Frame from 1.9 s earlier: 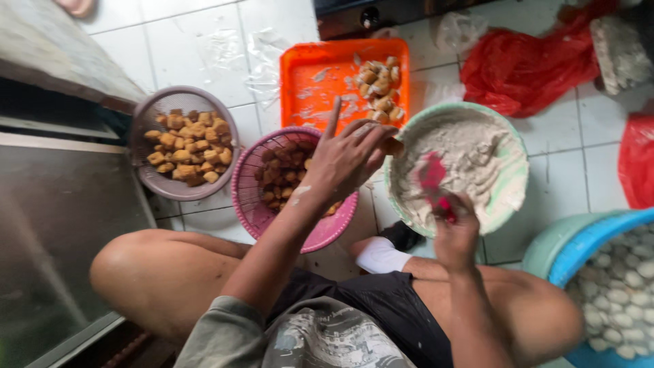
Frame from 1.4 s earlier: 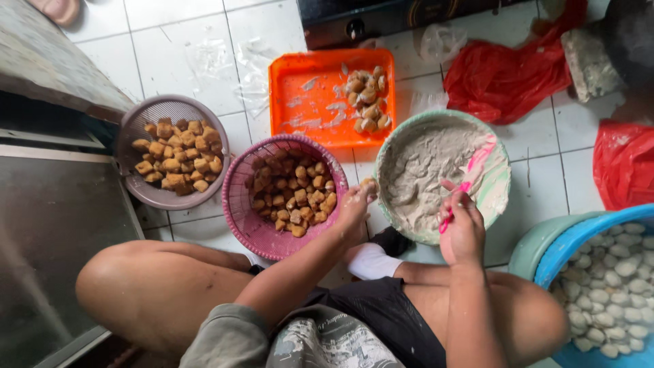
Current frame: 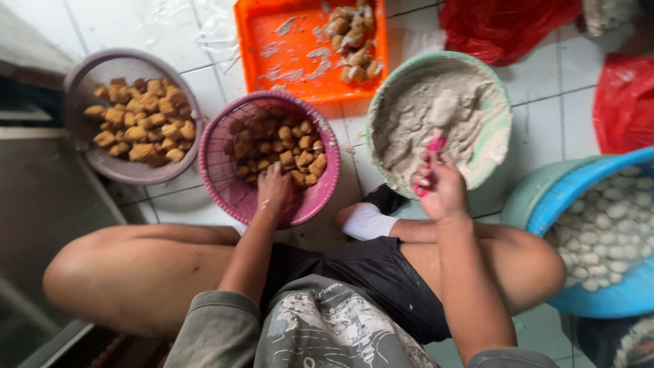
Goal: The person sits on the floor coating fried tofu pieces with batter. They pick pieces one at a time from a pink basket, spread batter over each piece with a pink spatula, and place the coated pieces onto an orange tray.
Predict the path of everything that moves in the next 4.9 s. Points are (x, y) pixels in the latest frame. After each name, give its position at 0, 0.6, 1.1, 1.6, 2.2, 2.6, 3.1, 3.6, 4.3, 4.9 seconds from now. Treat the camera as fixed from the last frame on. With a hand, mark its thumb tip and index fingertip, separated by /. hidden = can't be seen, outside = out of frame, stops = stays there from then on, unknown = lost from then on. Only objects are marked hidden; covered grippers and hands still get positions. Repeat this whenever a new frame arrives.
pink spatula: (436, 146) (442, 139) (431, 136) (433, 137) (430, 136) (399, 130) (404, 135) (437, 131) (391, 165) (435, 156)
fried tofu piece: hidden hidden (324, 139) (394, 162) (376, 132) (381, 115) (362, 106) (333, 118) hidden hidden
left hand: (290, 182)/(289, 174) (289, 167)/(281, 145) (322, 144)/(322, 137) (395, 155)/(390, 167) (373, 129)/(376, 128) (375, 127)/(374, 96) (369, 123)/(366, 100) (342, 127)/(339, 113) (272, 158)/(261, 144) (293, 183)/(290, 168)
right hand: (434, 153)/(430, 147) (447, 149)/(436, 149) (412, 156)/(411, 148) (406, 162)/(409, 155) (420, 154)/(403, 160) (410, 156)/(403, 144) (422, 152)/(425, 138) (437, 144)/(422, 140) (405, 182)/(402, 175) (433, 170)/(430, 162)

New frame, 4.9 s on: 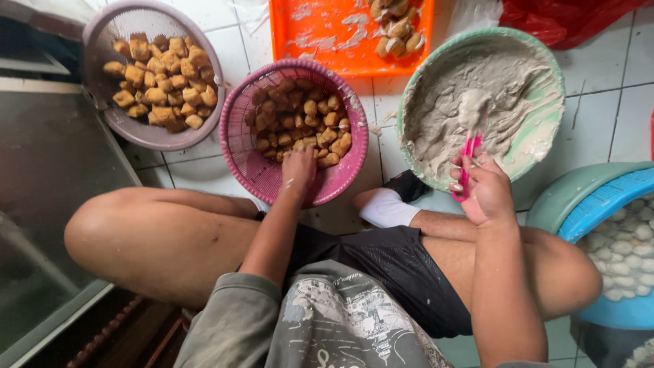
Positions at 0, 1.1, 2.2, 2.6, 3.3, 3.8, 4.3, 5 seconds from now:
pink spatula: (471, 143) (481, 134) (458, 137) (459, 128) (498, 114) (416, 140) (438, 125) (504, 135)
fried tofu piece: hidden (431, 148) (426, 103) (436, 108) (392, 44) hidden hidden hidden
left hand: (312, 159)/(311, 143) (444, 151)/(441, 154) (415, 110)/(423, 105) (423, 126)/(432, 99) (397, 45)/(372, 42) (291, 140)/(290, 128) (308, 142)/(301, 130) (334, 148)/(315, 138)
right hand: (466, 159)/(464, 149) (442, 152)/(449, 148) (461, 152)/(431, 151) (467, 149)/(465, 136) (490, 138)/(473, 133) (426, 160)/(423, 153) (440, 137)/(429, 130) (495, 142)/(491, 138)

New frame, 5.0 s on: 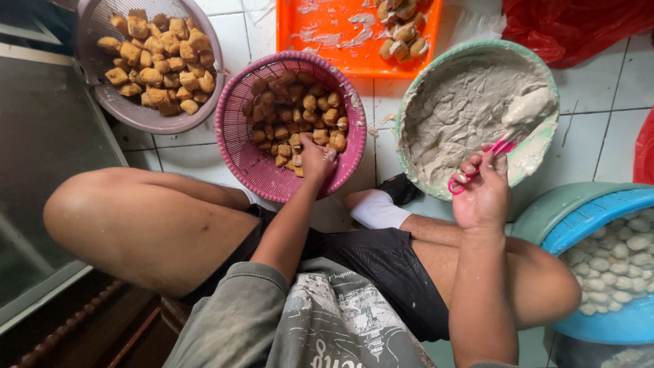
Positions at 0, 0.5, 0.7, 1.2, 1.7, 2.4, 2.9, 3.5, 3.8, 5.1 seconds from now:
pink spatula: (501, 146) (497, 143) (515, 143) (515, 141) (518, 143) (478, 136) (472, 139) (571, 150) (574, 155) (414, 140)
fried tofu piece: hidden (390, 132) (466, 144) (469, 149) (456, 158) (454, 114) (423, 99) (421, 10) stops
left hand: (331, 146)/(312, 134) (388, 137)/(387, 124) (456, 145)/(462, 139) (466, 152)/(465, 143) (444, 148)/(453, 147) (440, 118)/(456, 105) (431, 114)/(430, 92) (354, 56)/(339, 34) (303, 123)/(299, 109) (295, 132)/(287, 125)
right hand: (492, 153)/(488, 148) (471, 150)/(473, 148) (479, 153)/(481, 146) (464, 163)/(479, 145) (480, 155)/(480, 153) (479, 157)/(474, 138) (487, 161)/(500, 146) (566, 162)/(540, 149) (577, 163)/(547, 157) (415, 148)/(405, 145)

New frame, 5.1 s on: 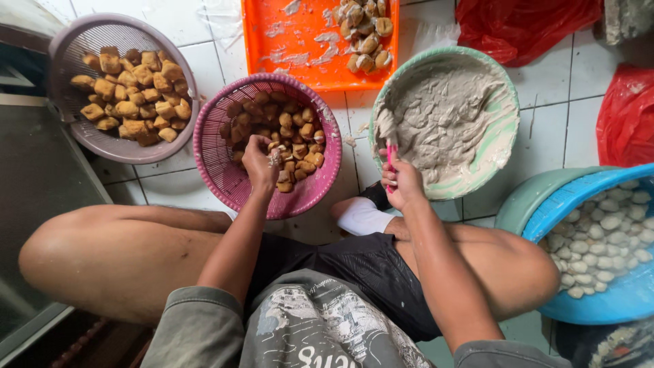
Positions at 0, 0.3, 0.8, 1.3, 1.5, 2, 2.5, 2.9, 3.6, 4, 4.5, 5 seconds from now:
pink spatula: (389, 146) (436, 140) (454, 146) (446, 150) (438, 145) (442, 141) (417, 153) (468, 146) (484, 139) (492, 150) (486, 145) (455, 138)
fried tofu piece: (274, 149) (338, 136) (408, 160) (399, 118) (399, 115) (408, 117) (391, 120) (359, 123) hidden hidden hidden hidden
left hand: (274, 149)/(266, 144) (341, 136)/(339, 119) (407, 155)/(411, 145) (406, 120)/(399, 120) (405, 120)/(404, 115) (406, 140)/(399, 102) (383, 130)/(402, 89) (369, 122)/(362, 110) (507, 246)/(536, 238) (350, 131)/(360, 128) (266, 158)/(260, 141) (362, 126)/(354, 122)
right hand: (391, 154)/(382, 151) (434, 154)/(427, 154) (429, 164)/(436, 158) (457, 160)/(432, 169) (442, 158)/(421, 162) (449, 160)/(456, 143) (431, 170)/(431, 153) (465, 157)/(448, 142) (492, 139)/(473, 133) (496, 152)/(476, 144) (484, 150)/(469, 140) (431, 153)/(435, 151)

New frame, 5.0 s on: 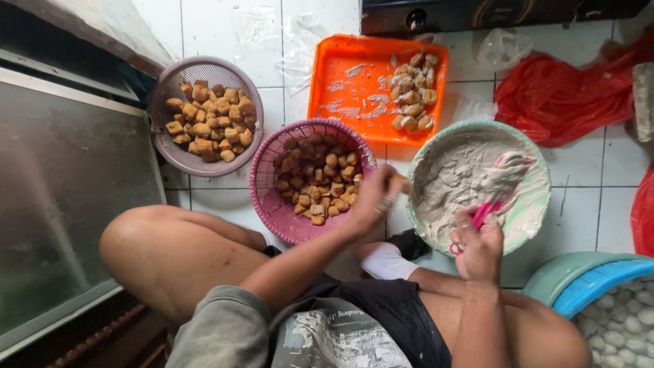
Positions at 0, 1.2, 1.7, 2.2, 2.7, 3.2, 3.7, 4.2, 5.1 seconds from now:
pink spatula: (488, 204) (461, 203) (479, 207) (445, 214) (499, 206) (444, 210) (427, 205) (483, 202) (449, 204)
fried tofu piece: (402, 185) (443, 189) (457, 188) (433, 175) (398, 182) hidden hidden hidden hidden
left hand: (402, 180)/(394, 175) (441, 197)/(441, 181) (445, 210)/(455, 172) (421, 187)/(437, 165) (406, 179)/(407, 175) (325, 167)/(322, 162) (321, 210)/(316, 191) (305, 198)/(296, 189) (407, 229)/(408, 215)
right hand: (465, 214)/(468, 213) (457, 220)/(441, 225) (477, 220)/(490, 210) (458, 227)/(468, 214) (487, 216)/(477, 205) (450, 232)/(452, 224) (422, 222)/(418, 210) (477, 215)/(470, 211) (416, 228)/(426, 219)

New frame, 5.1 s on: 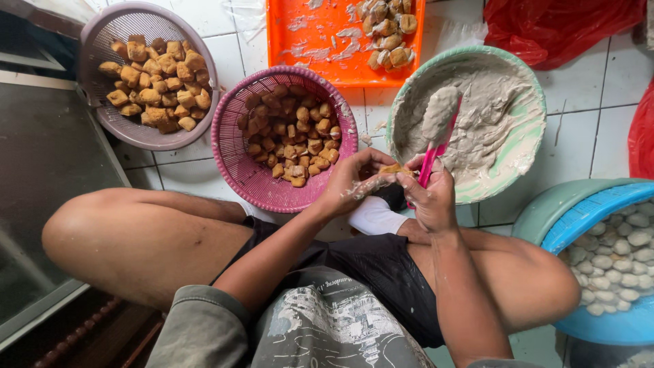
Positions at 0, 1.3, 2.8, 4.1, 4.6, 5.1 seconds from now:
pink spatula: (434, 146) (420, 145) (494, 145) (525, 148) (486, 139) (408, 143)
fried tofu piece: (392, 171) (388, 135) (408, 120) (403, 110) (383, 75) (383, 75)
left hand: (391, 179)/(391, 163) (388, 160)/(387, 121) (360, 129)/(358, 112) (405, 137)/(407, 117) (379, 74)/(359, 55) (301, 164)/(282, 142)
right hand: (400, 176)/(411, 165) (424, 162)/(427, 149) (489, 155)/(465, 147) (519, 158)/(492, 145) (475, 151)/(459, 143) (410, 155)/(409, 147)

